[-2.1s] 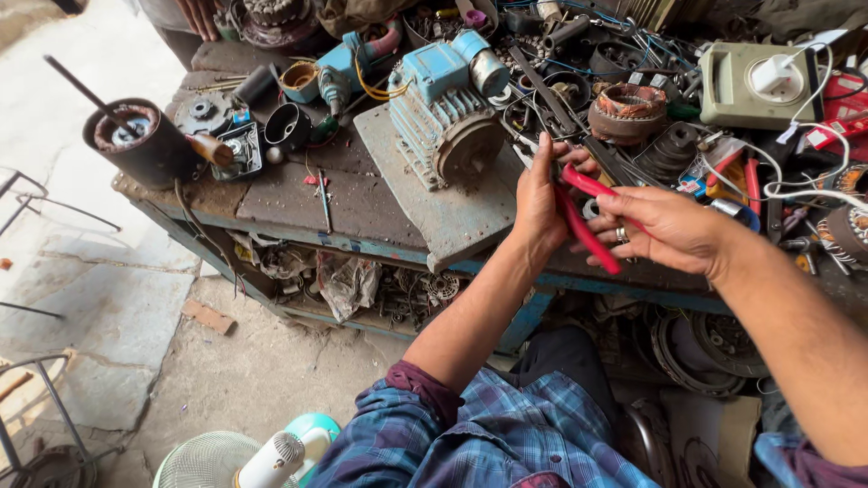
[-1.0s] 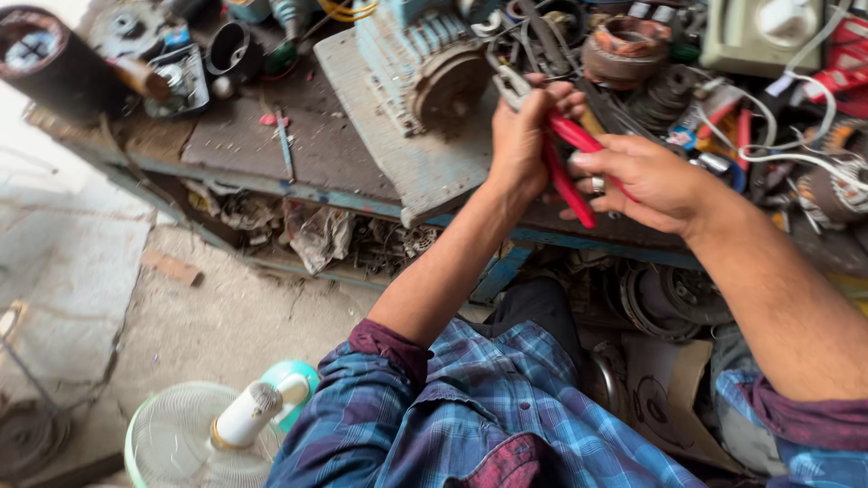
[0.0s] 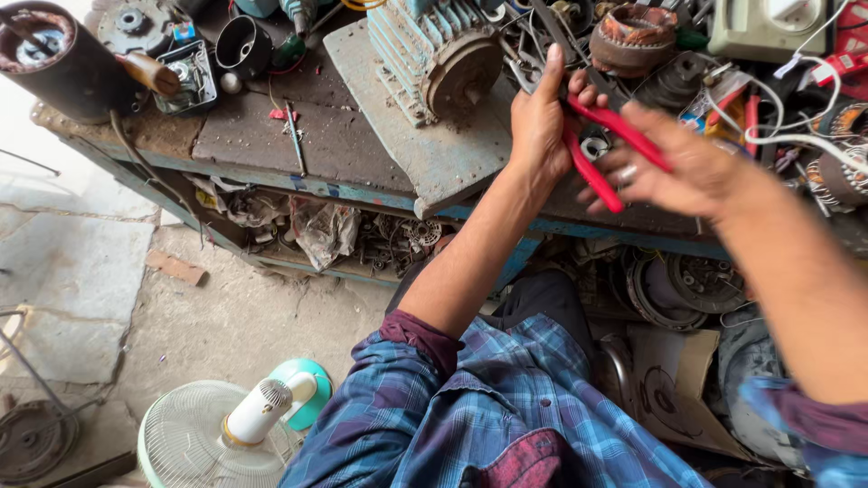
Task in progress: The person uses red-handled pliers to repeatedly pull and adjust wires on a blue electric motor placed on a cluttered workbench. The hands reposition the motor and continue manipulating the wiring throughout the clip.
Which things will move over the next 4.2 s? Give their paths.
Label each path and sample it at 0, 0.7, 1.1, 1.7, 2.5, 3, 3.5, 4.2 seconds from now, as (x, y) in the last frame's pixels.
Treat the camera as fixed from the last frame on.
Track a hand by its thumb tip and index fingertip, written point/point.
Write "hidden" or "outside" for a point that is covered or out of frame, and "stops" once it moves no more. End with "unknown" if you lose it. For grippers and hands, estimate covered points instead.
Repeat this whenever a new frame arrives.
red-handled pliers: (575, 122) (568, 111) (567, 116) (561, 128) (575, 126) (554, 109) (564, 121) (561, 114)
left hand: (552, 51)/(567, 77) (538, 49)/(573, 57) (564, 46)/(568, 75) (529, 60)/(556, 80) (569, 58)/(559, 85) (524, 65)/(565, 53) (555, 59)/(566, 90) (501, 80)/(541, 80)
right hand: (625, 105)/(577, 127) (583, 157)/(614, 133) (565, 189)/(607, 142) (592, 140)/(586, 164) (652, 115)/(632, 127) (563, 162)/(586, 148) (581, 174)/(633, 144) (568, 184)/(606, 154)

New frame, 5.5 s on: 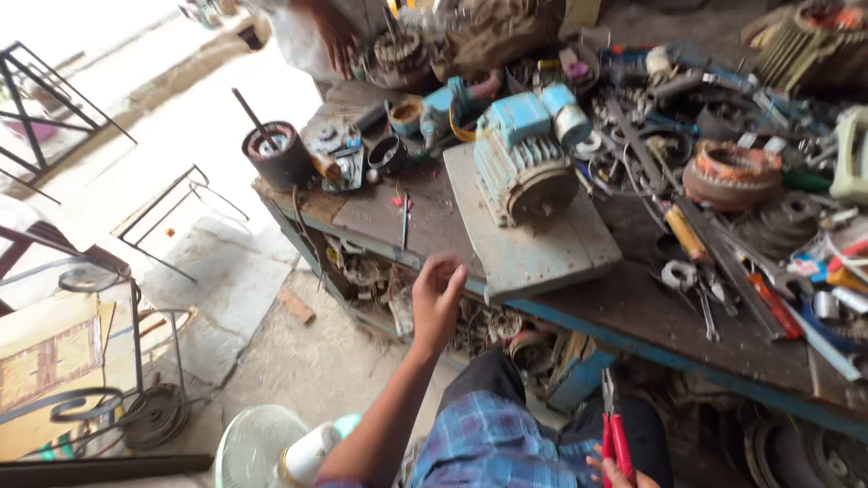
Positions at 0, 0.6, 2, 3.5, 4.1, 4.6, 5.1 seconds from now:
red-handled pliers: (613, 427) (580, 419) (594, 296) (595, 236) (610, 237) (616, 259) (609, 239)
left hand: (464, 272)/(457, 263) (494, 302)/(476, 313) (551, 253)/(570, 260) (561, 180)/(575, 188) (578, 190)/(620, 207) (607, 200)/(614, 219) (579, 196)/(618, 210)
right hand: (604, 446)/(606, 425) (578, 441)/(573, 416) (627, 330)/(623, 353) (631, 255)/(620, 287) (609, 287)/(639, 272) (671, 259)/(621, 261) (614, 293)/(647, 283)

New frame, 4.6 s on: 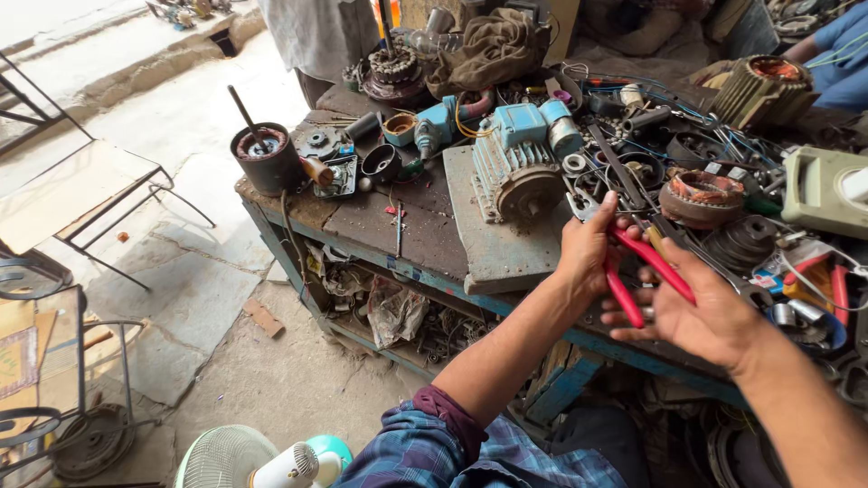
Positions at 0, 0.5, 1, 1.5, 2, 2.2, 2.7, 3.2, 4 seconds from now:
red-handled pliers: (616, 248) (609, 231) (624, 241) (617, 231) (626, 240) (619, 239) (624, 228) (621, 246) (607, 240)
left hand: (606, 196)/(611, 215) (582, 192)/(616, 206) (616, 190)/(621, 216) (599, 190)/(632, 202) (620, 184)/(618, 212) (614, 186)/(615, 213) (620, 187)/(627, 213) (603, 190)/(619, 210) (598, 178)/(608, 203)
right hand: (668, 245)/(622, 248) (614, 278)/(643, 270) (680, 242)/(637, 249) (627, 272)/(655, 271) (677, 237)/(633, 247) (670, 240)/(632, 254) (628, 290)/(658, 271) (638, 246)/(624, 271) (652, 256)/(643, 284)

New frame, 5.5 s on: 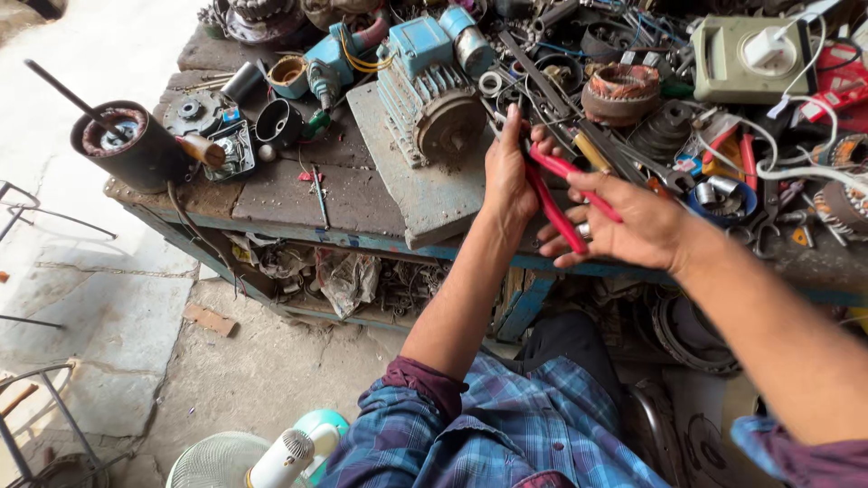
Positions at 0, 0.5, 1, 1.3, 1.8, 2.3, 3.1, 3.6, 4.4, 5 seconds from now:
red-handled pliers: (545, 172) (542, 163) (542, 176) (541, 171) (541, 169) (547, 175) (540, 239) (613, 364) (556, 274) (573, 229)
left hand: (508, 111)/(522, 128) (514, 112)/(539, 128) (523, 119)/(535, 141) (508, 123)/(539, 124) (518, 111)/(529, 140) (504, 116)/(540, 116) (503, 125)/(518, 139) (490, 111)/(503, 131) (394, 200)/(374, 194) (415, 191)/(380, 181)
right hand: (581, 177)/(562, 206) (558, 216)/(584, 190) (579, 182)/(552, 193) (549, 193)/(546, 200) (546, 218)/(596, 184) (555, 202)/(556, 201) (537, 273)/(537, 261) (603, 391)/(595, 381) (563, 310)/(551, 308) (571, 252)/(562, 266)

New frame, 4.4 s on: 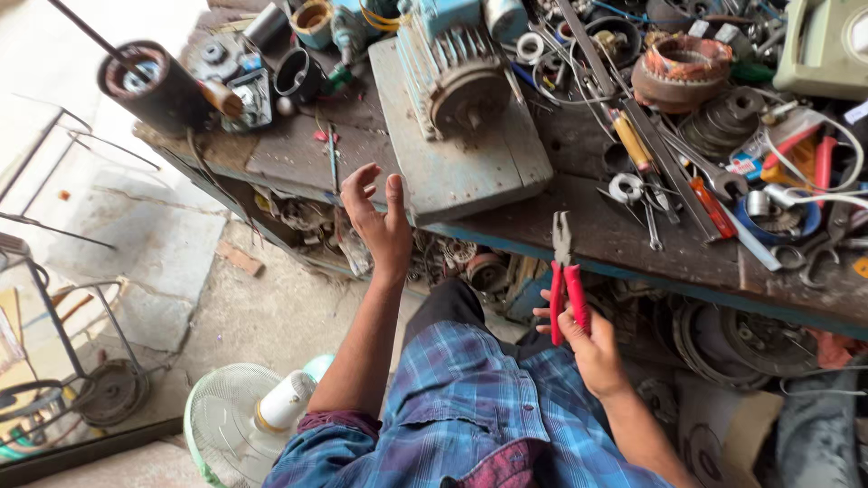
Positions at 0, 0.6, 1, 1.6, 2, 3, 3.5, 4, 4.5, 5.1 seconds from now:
red-handled pliers: (564, 275) (591, 230) (542, 238) (592, 318) (568, 310) (573, 266) (569, 237) (578, 174) (577, 158) (572, 165)
blue electric motor: (456, 65) (456, 65) (456, 65) (456, 65) (434, 41) (460, 61) stops
left hand: (394, 180)/(374, 170) (418, 171)/(384, 156) (397, 151)/(375, 140) outside outside (403, 54)/(350, 26) (523, 168)/(538, 158) (541, 112)/(552, 111) (530, 110)/(544, 105) (526, 114)/(535, 109)
right hand: (564, 316)/(552, 310) (584, 255)/(571, 269) (542, 272)/(535, 283) (585, 354)/(576, 363) (573, 342)/(573, 361) (576, 310)/(574, 321) (584, 291)/(563, 270) (604, 212)/(578, 207) (590, 197)/(585, 205) (606, 181)/(594, 212)

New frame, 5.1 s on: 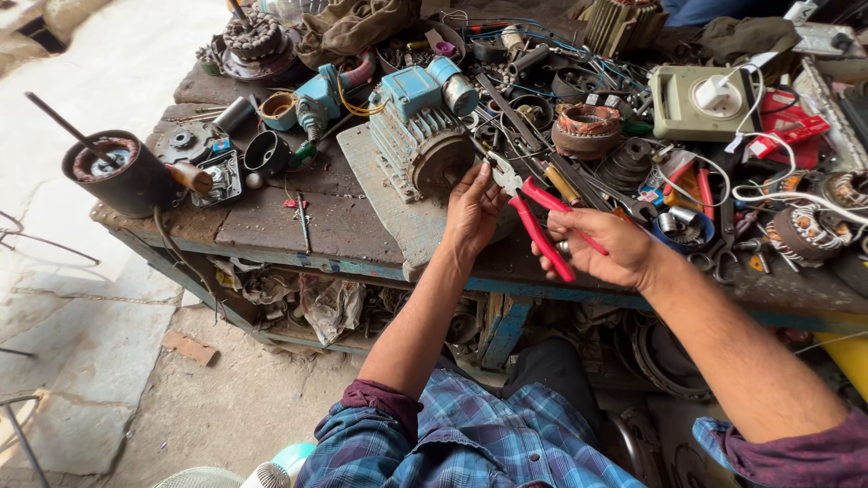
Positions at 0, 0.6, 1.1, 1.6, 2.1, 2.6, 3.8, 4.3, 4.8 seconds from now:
red-handled pliers: (528, 202) (520, 190) (529, 205) (531, 190) (540, 209) (529, 196) (535, 206) (536, 202) (530, 223)
left hand: (481, 168)/(488, 164) (472, 165)/(524, 168) (511, 158)/(526, 178) (496, 160)/(541, 166) (523, 162)/(539, 184) (491, 167)/(543, 162) (501, 161)/(536, 172) (528, 151)/(534, 175) (513, 170)/(524, 194)
right hand: (556, 212)/(550, 238) (546, 240)/(559, 227) (545, 217)/(539, 227) (555, 218)/(570, 207) (576, 209)/(554, 240) (548, 244)/(571, 224) (541, 235)/(543, 241) (544, 264)/(576, 231) (553, 229)/(531, 253)

